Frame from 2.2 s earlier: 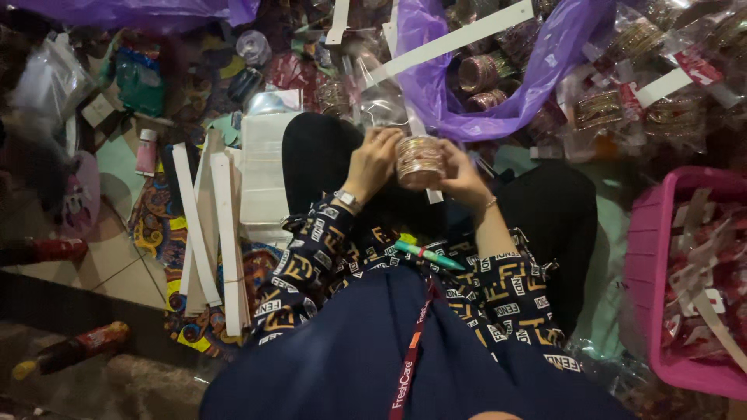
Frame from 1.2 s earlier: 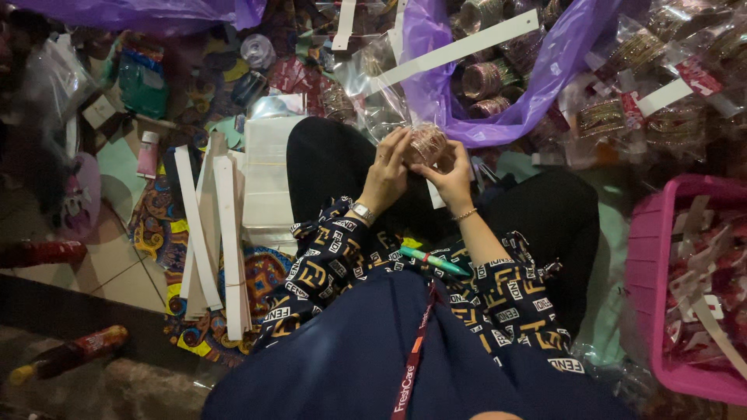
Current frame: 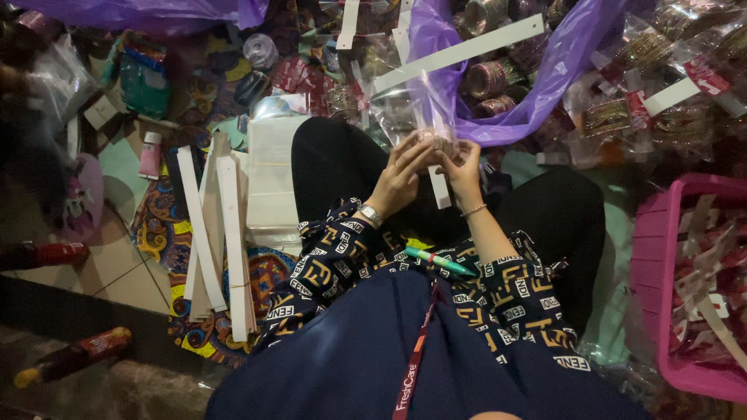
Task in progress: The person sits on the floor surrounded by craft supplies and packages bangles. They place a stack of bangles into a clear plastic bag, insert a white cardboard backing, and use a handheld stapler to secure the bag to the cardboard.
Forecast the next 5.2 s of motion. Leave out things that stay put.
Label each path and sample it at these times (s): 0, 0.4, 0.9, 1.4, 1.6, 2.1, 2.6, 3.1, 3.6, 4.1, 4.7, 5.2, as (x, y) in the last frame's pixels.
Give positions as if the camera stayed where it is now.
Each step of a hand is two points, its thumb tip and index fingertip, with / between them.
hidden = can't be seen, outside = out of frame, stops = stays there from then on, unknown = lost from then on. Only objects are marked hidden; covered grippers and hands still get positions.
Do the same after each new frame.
stack of rose-gold bangles: (435, 144) (435, 142) (464, 137) (425, 144) (421, 146) (388, 138) (400, 148) (406, 137) (408, 143) (402, 143) stops
small clear plastic bag: (414, 113) (417, 115) (437, 125) (401, 132) (406, 134) (370, 136) (390, 136) (386, 128) (404, 131) (401, 134) (399, 153) (394, 149)
left hand: (415, 164)/(435, 147) (413, 167)/(432, 150) (417, 169)/(389, 140) (397, 137)/(389, 120) (404, 139)/(389, 121) (376, 135)/(352, 127) (395, 133)/(356, 122) (423, 160)/(377, 118) (404, 147)/(381, 119) (401, 149)/(379, 121) (402, 151)/(392, 131) (395, 146)/(377, 124)
right hand: (441, 151)/(460, 142) (430, 161)/(452, 121) (451, 152)/(459, 124) (440, 160)/(443, 127) (438, 158)/(441, 136) (451, 153)/(444, 152) (418, 173)/(425, 137) (425, 174)/(433, 129) (425, 175)/(424, 139) (417, 186)/(424, 143) (433, 172)/(422, 158) (427, 176)/(429, 145)

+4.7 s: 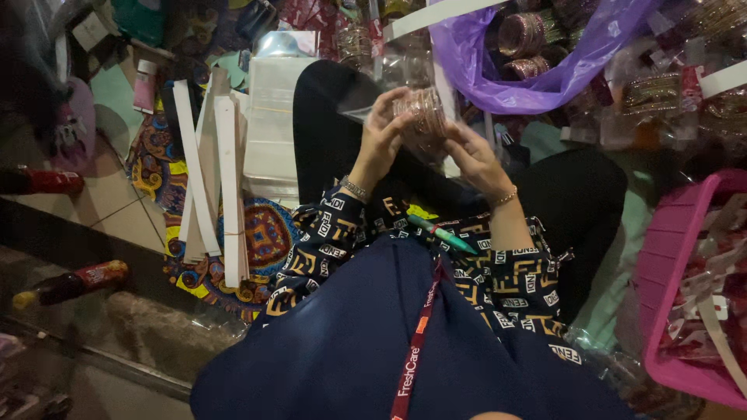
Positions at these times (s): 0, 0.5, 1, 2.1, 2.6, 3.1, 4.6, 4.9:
stack of rose-gold bangles: (420, 115) (417, 112) (402, 101) (421, 114) (393, 126) (394, 121) (413, 123) (425, 137)
small clear plastic bag: (411, 117) (406, 112) (392, 98) (411, 116) (412, 130) (415, 134) (424, 108) (430, 116)
left hand: (415, 115)/(407, 91) (407, 109)/(390, 81) (396, 103)/(383, 84) (337, 87)/(400, 94) (391, 141)/(389, 104) (400, 150)/(406, 94) (392, 114)/(389, 88) (385, 99)/(407, 103)
right hand: (445, 143)/(436, 125) (438, 146)/(446, 111) (428, 164)/(423, 124) (448, 142)/(446, 127) (418, 169)/(411, 138) (424, 164)/(412, 141) (454, 117)/(441, 110) (467, 117)/(452, 116)

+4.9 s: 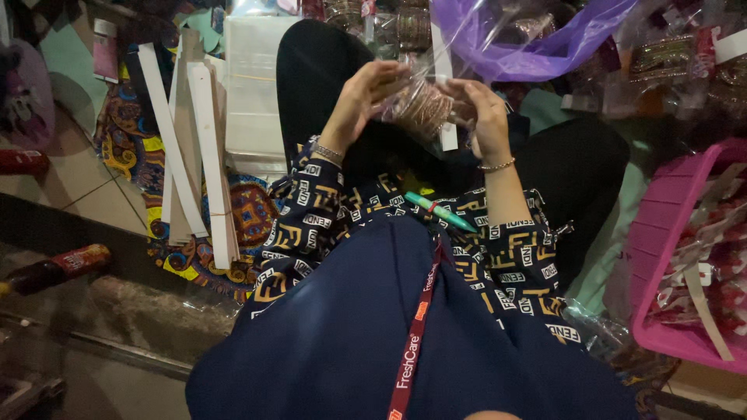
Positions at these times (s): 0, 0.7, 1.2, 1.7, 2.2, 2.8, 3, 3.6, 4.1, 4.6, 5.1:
stack of rose-gold bangles: (423, 107) (419, 127) (433, 132) (437, 130) (433, 111) (433, 115) (429, 118) (440, 123) (424, 127) (364, 168) (354, 171)
small clear plastic bag: (427, 84) (419, 99) (433, 110) (436, 111) (434, 93) (430, 99) (428, 100) (438, 108) (423, 113) (362, 146) (353, 153)
left hand: (379, 65)/(402, 68) (388, 76)/(388, 86) (427, 108)/(418, 85) (437, 102)/(428, 82) (423, 89)/(414, 69) (422, 89)/(413, 70) (425, 93)/(414, 74) (433, 97)/(428, 79) (419, 95)/(419, 75) (324, 118)/(348, 108) (307, 121)/(334, 127)
right hand: (468, 85)/(451, 83) (434, 109)/(436, 104) (440, 104)/(446, 100) (443, 107)/(450, 108) (465, 96)/(467, 86) (464, 101)/(465, 104) (471, 93)/(475, 87) (453, 97)/(457, 99) (456, 107)/(447, 97) (402, 131)/(388, 117) (403, 126)/(385, 129)

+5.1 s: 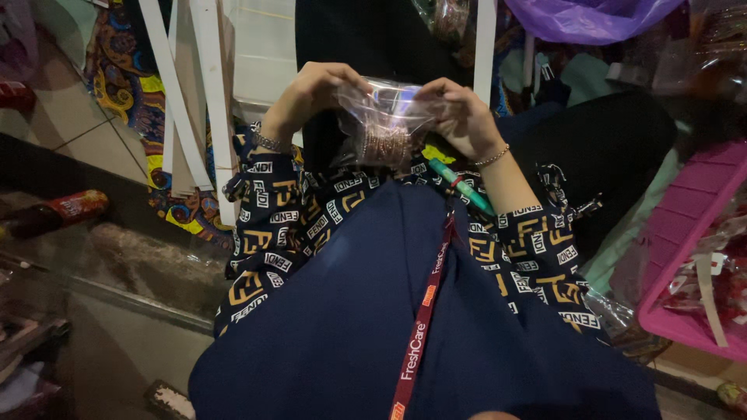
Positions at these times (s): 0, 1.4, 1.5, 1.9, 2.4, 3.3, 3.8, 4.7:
stack of rose-gold bangles: (385, 142) (390, 141) (391, 141) (395, 140) (396, 135) (434, 122) (480, 110) (464, 119)
small clear plastic bag: (386, 121) (394, 121) (393, 121) (396, 120) (396, 123) (435, 112) (477, 98) (462, 110)
left hand: (340, 81)/(368, 90) (380, 84)/(375, 78) (354, 94)/(380, 89) (379, 100)/(387, 89) (359, 96)/(387, 94) (423, 95)/(432, 85) outside outside
right hand: (444, 95)/(423, 96) (441, 93)/(436, 87) (445, 98)/(433, 94) (430, 108)/(426, 95) (437, 103)/(425, 100) (443, 109)/(445, 90) (493, 93)/(498, 80) (474, 99)/(471, 91)

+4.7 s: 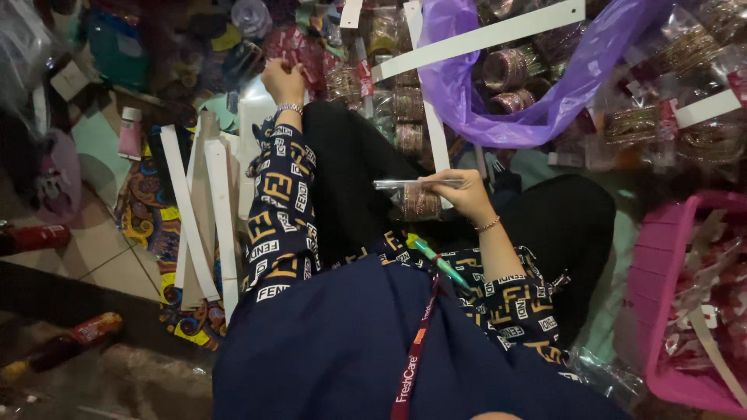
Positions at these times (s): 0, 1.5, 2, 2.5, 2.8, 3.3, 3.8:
red folded label card: hidden (405, 182) (411, 164) (416, 181) (415, 184) (418, 181) (413, 174)
left hand: (302, 61)/(293, 65) (402, 171)/(412, 176) (409, 181)/(404, 166) (406, 183)/(411, 179) (402, 186)/(416, 183) (417, 193)/(415, 184) (411, 183)/(409, 181)
right hand: (425, 187)/(422, 181) (421, 185)/(426, 181) (426, 176)/(431, 164) (432, 178)/(425, 176) (438, 176)/(424, 178) (428, 176)/(426, 169) (479, 180)/(483, 179)

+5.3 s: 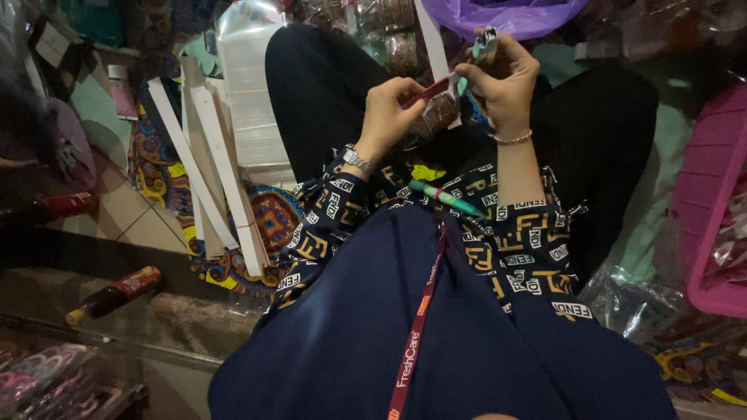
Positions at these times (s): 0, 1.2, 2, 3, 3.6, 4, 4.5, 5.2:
stack of rose-gold bangles: (437, 114) (433, 136) (417, 92) (432, 147) (421, 115) (426, 124) (433, 138) (438, 137)
small clear plastic bag: (435, 107) (433, 131) (414, 78) (437, 132) (423, 104) (430, 110) (434, 129) (437, 130)
red folded label card: (428, 92) hidden (391, 73) (427, 112) (411, 80) (418, 90) (429, 107) (427, 104)
small teal stapler: (476, 58) (445, 71) (473, 88) (452, 93) (471, 96) (475, 88) (463, 69) (451, 83)
long white cardboard strip: (433, 42) (433, 42) (433, 42) (410, 54) (395, 43) (403, 44) (424, 54) (429, 49)
left hand: (424, 101)/(426, 99) (437, 110)/(435, 108) (387, 82)/(389, 78) (416, 118)/(413, 96) (403, 92)/(402, 85) (411, 98)/(404, 85) (429, 114)/(419, 102) (430, 110)/(426, 92)
right hand: (454, 66)/(474, 37) (429, 70)/(443, 74) (456, 94)/(474, 101) (443, 126)/(436, 106) (449, 98)/(453, 103) (458, 88)/(454, 91) (455, 75)/(453, 51) (437, 98)/(445, 72)

